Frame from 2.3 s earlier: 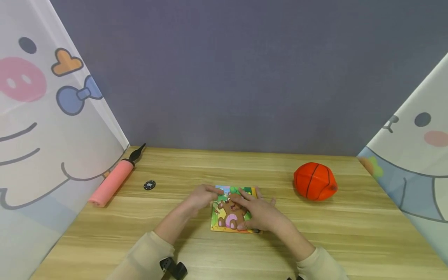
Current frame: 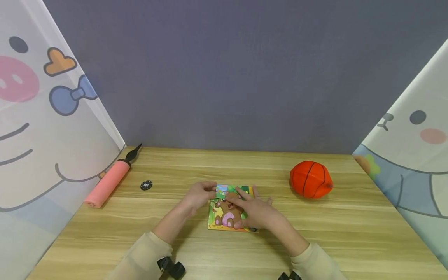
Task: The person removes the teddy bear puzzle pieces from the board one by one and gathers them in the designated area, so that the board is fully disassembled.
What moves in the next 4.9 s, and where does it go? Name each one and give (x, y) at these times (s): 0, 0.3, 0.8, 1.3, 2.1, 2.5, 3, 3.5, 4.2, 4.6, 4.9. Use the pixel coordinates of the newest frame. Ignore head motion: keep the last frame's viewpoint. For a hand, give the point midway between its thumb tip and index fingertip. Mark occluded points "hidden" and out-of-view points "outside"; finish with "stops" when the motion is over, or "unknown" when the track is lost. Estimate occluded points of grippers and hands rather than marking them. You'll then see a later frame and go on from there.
blue and green corner puzzle piece: (221, 191) (221, 190) (220, 191) (220, 191) (217, 190) (210, 190) (198, 190) (187, 190) (174, 189) (168, 190) (166, 191)
left hand: (214, 194) (217, 195) (217, 196) (216, 194) (211, 192) (204, 192) (192, 193) (180, 192) (165, 191) (160, 192) (157, 192)

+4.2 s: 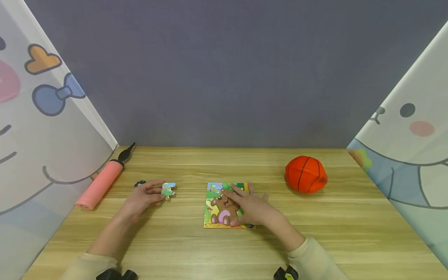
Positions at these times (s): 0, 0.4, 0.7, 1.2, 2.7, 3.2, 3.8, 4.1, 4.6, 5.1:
blue and green corner puzzle piece: (169, 189) (163, 189) (161, 190) (160, 191) hidden (159, 192) stops
left hand: (160, 191) (154, 192) (152, 192) (151, 194) (179, 189) (198, 190) (211, 193) (216, 193) (221, 194) (220, 197)

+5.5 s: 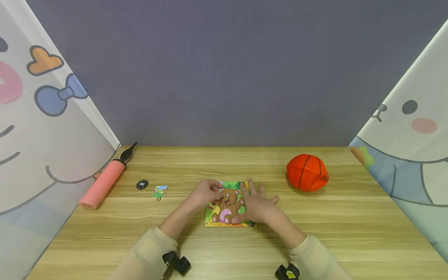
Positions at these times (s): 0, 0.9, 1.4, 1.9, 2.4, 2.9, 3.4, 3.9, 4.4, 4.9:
bear head puzzle piece: (230, 187) (230, 187) (230, 188) (230, 188) (230, 188) (230, 187) (226, 181) (224, 184) (216, 185) (201, 186)
left hand: (221, 197) (223, 198) (223, 194) (223, 194) (222, 193) (222, 190) (218, 184) (217, 185) (206, 185) (191, 187)

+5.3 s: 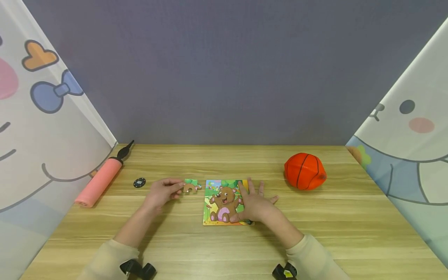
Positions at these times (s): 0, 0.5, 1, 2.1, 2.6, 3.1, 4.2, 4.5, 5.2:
bear head puzzle piece: (190, 186) (182, 187) (179, 188) (176, 191) stops
left hand: (180, 187) (171, 188) (167, 188) (183, 186) (202, 189) (217, 192) (233, 192) stops

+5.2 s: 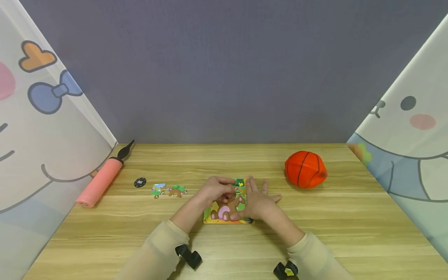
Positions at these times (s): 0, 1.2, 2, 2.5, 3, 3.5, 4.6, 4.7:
green and yellow corner puzzle piece: (239, 185) (237, 185) (220, 184) (209, 184) (202, 188) (201, 189) (197, 190) (197, 190)
left hand: (236, 189) (234, 186) (214, 185) (202, 186) (195, 190) stops

